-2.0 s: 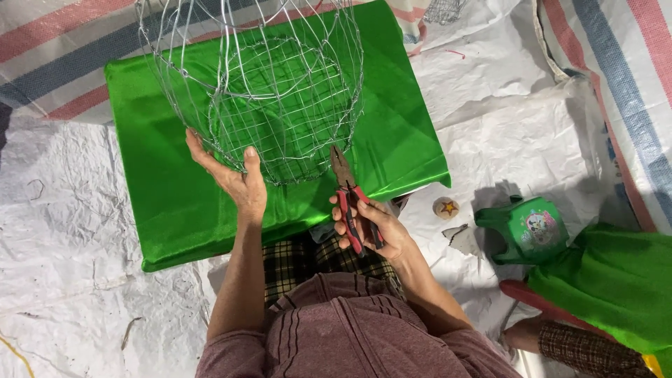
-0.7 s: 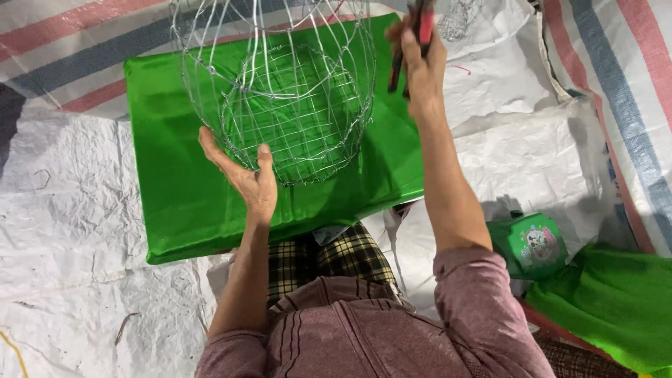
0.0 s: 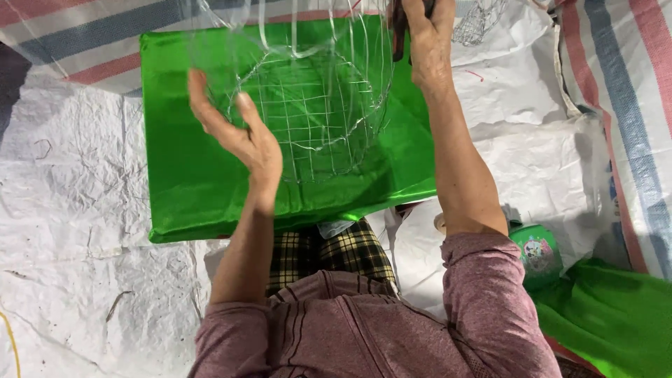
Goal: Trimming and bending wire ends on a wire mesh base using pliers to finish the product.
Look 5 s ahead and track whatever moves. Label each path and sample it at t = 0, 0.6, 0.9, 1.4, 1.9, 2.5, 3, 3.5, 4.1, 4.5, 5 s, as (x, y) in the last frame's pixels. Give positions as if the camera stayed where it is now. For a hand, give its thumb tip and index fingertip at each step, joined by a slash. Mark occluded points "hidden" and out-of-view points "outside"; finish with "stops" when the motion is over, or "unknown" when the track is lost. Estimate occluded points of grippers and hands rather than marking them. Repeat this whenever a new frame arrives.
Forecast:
wire mesh basket: (292, 76) (282, 96) (293, 86) (303, 92) (295, 102) (296, 110) (296, 111) stops
red-handled pliers: (410, 13) (419, 59) (405, 83) (395, 102) (365, 217) (347, 229) (348, 225) (335, 235) (335, 231) (333, 225) (339, 230)
left hand: (236, 98)/(195, 79) (135, 21)/outside (168, 17)/outside (208, 55)/(208, 53) (266, 177)/(239, 159) (316, 178)/(268, 160) (301, 180)/(299, 175) (293, 182)/(289, 189) (289, 186)/(284, 191) stops
right hand: outside (399, 77)/(397, 36) (378, 106)/(385, 76) (371, 125)/(379, 104) (365, 227)/(353, 223) (343, 241)/(333, 230) (346, 235)/(337, 226) (339, 238)/(322, 235) (336, 234)/(323, 229) (337, 234)/(323, 231) (343, 229)/(323, 232)

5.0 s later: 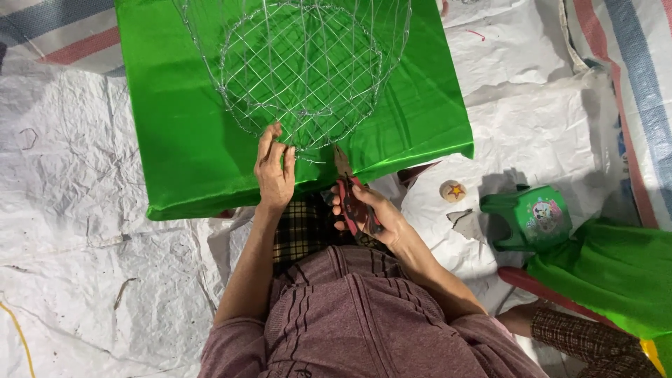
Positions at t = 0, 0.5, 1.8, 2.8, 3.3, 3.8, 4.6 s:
red-handled pliers: (350, 189) (350, 186) (375, 172) (373, 170) stops
right hand: (354, 187)/(333, 193) (354, 185)/(334, 188) (378, 177)/(361, 177) (377, 172)/(367, 174) (377, 175)/(364, 172) (378, 176)/(360, 176) (378, 172)/(362, 170)

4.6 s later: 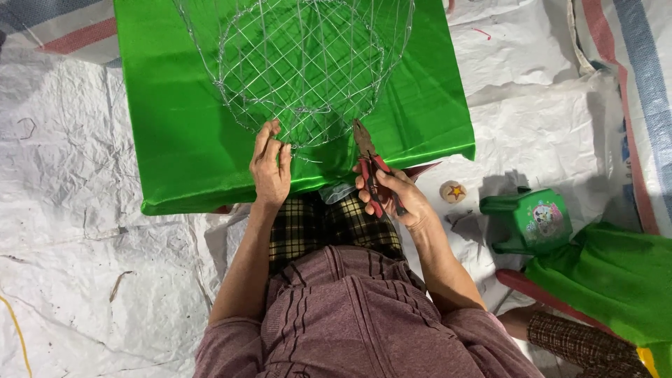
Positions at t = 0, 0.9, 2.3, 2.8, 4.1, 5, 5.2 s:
left hand: (286, 144)/(285, 151) (285, 143)/(284, 152) (296, 160)/(280, 146) (342, 87)/(316, 47) (326, 73)/(327, 58) stops
right hand: (376, 173)/(360, 170) (379, 167)/(362, 163) (380, 182)/(359, 170) (365, 181)/(346, 171) (368, 187)/(342, 172) (368, 181)/(343, 167) (373, 177)/(343, 162)

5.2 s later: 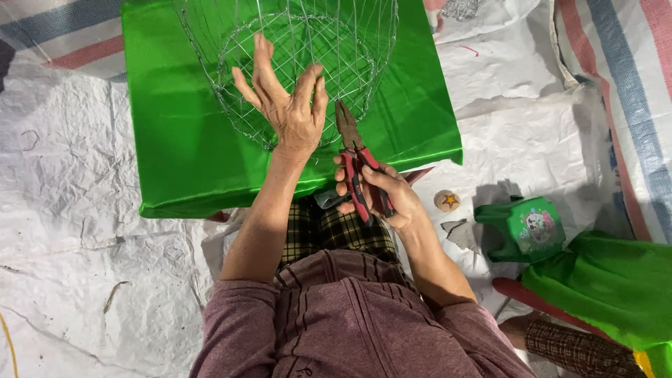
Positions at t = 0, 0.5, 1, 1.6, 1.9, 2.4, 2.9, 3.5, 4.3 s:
red-handled pliers: (356, 155) (354, 155) (347, 165) (350, 149) (349, 146) (353, 141) (352, 148) (373, 147) (393, 125)
right hand: (363, 172)/(335, 159) (361, 172)/(334, 162) (348, 180)/(333, 174) (353, 165)/(330, 153) (348, 164)/(329, 156) (355, 159)/(332, 150) (355, 169)/(330, 155) (368, 162)/(355, 148) (386, 142)/(382, 141)

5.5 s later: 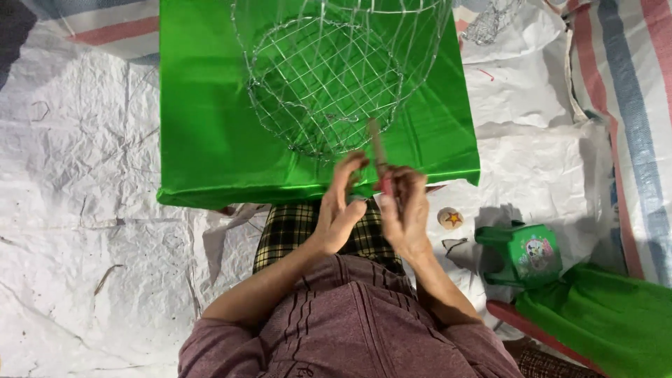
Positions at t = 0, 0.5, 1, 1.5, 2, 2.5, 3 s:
wire mesh basket: (334, 65) (334, 65) (334, 42) (344, 53) (338, 52) (334, 58) (330, 57)
red-handled pliers: (383, 176) (279, 187) (238, 156) (285, 157) (290, 151) (300, 155) (327, 167)
left hand: (368, 204)/(368, 158) (291, 191)/(299, 174) (249, 175)/(251, 161) (291, 173)/(298, 166) (298, 168)/(304, 173) (305, 173)/(312, 174) (330, 186)/(336, 182)
right hand: (386, 194)/(394, 175) (391, 152)/(421, 112) outside (471, 5)/outside (452, 7)/outside (447, 1)/outside outside

